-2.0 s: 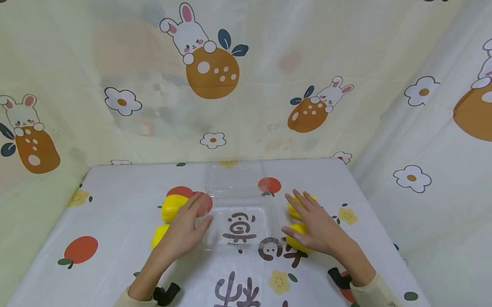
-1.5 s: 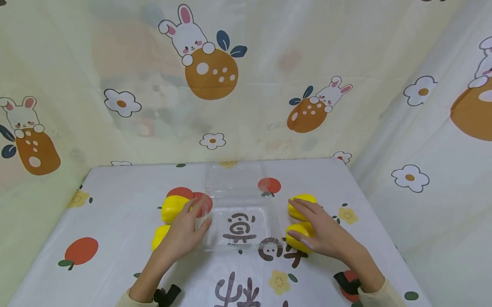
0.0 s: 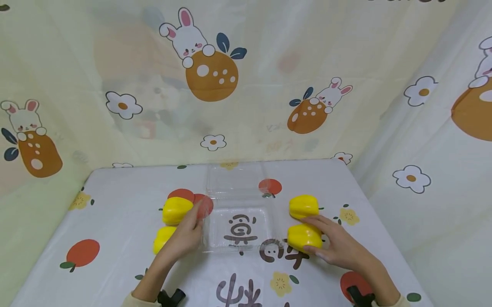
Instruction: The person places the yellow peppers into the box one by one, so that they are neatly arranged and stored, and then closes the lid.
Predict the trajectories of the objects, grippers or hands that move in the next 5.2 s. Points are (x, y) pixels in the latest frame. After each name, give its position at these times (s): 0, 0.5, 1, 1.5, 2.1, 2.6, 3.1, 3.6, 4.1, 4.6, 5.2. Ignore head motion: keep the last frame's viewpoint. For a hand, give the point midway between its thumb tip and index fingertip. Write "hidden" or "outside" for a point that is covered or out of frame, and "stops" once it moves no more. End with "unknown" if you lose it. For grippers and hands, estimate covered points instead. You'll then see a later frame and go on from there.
yellow bell pepper: (304, 238) (304, 239) (304, 238) (304, 238) (303, 238) (304, 235) (304, 230) (296, 225) (287, 224) (279, 223) (272, 225)
right hand: (307, 231) (308, 234) (309, 233) (310, 235) (309, 233) (309, 231) (310, 225) (303, 222) (295, 221) (287, 220) (279, 222)

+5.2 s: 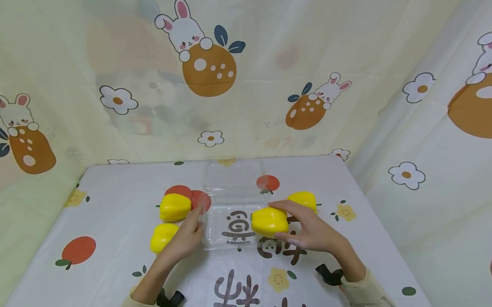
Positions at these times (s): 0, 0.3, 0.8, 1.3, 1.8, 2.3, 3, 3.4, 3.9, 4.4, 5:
yellow bell pepper: (270, 222) (264, 223) (259, 224) (257, 227) stops
right hand: (277, 219) (272, 220) (267, 221) (265, 224) (263, 225) (261, 226) (261, 225) (261, 225) (261, 225) (262, 224) (275, 210)

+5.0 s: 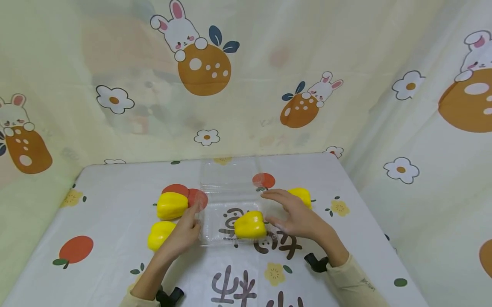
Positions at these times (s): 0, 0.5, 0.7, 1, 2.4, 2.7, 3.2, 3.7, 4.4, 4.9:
yellow bell pepper: (298, 200) (298, 200) (298, 200) (296, 201) (297, 201) (296, 201) (296, 200) (293, 197) (287, 195) (281, 195)
right hand: (271, 206) (287, 197) (290, 196) (295, 195) (304, 197) (304, 197) (305, 196) (301, 193) (295, 192) (290, 192)

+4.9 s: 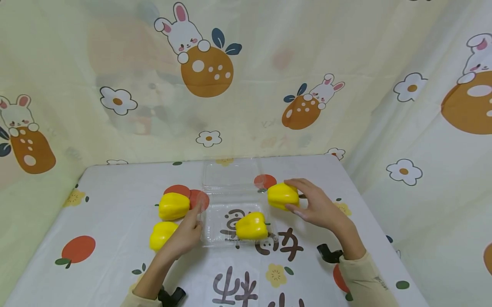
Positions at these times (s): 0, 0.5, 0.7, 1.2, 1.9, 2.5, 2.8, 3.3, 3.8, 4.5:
yellow bell pepper: (283, 196) (276, 196) (274, 197) (268, 196) (260, 196) (254, 198) (253, 199) stops
right hand: (291, 193) (285, 194) (283, 195) (277, 193) (268, 193) (263, 194) (262, 195) (261, 196) (260, 197) (258, 198)

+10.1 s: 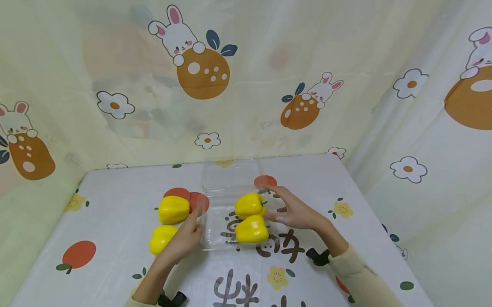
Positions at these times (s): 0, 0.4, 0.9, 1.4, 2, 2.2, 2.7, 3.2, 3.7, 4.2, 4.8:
left hand: (213, 212) (213, 212) (213, 211) (213, 211) (203, 204) (200, 205) (182, 224) (179, 232) (179, 235) stops
right hand: (271, 200) (275, 204) (276, 211) stops

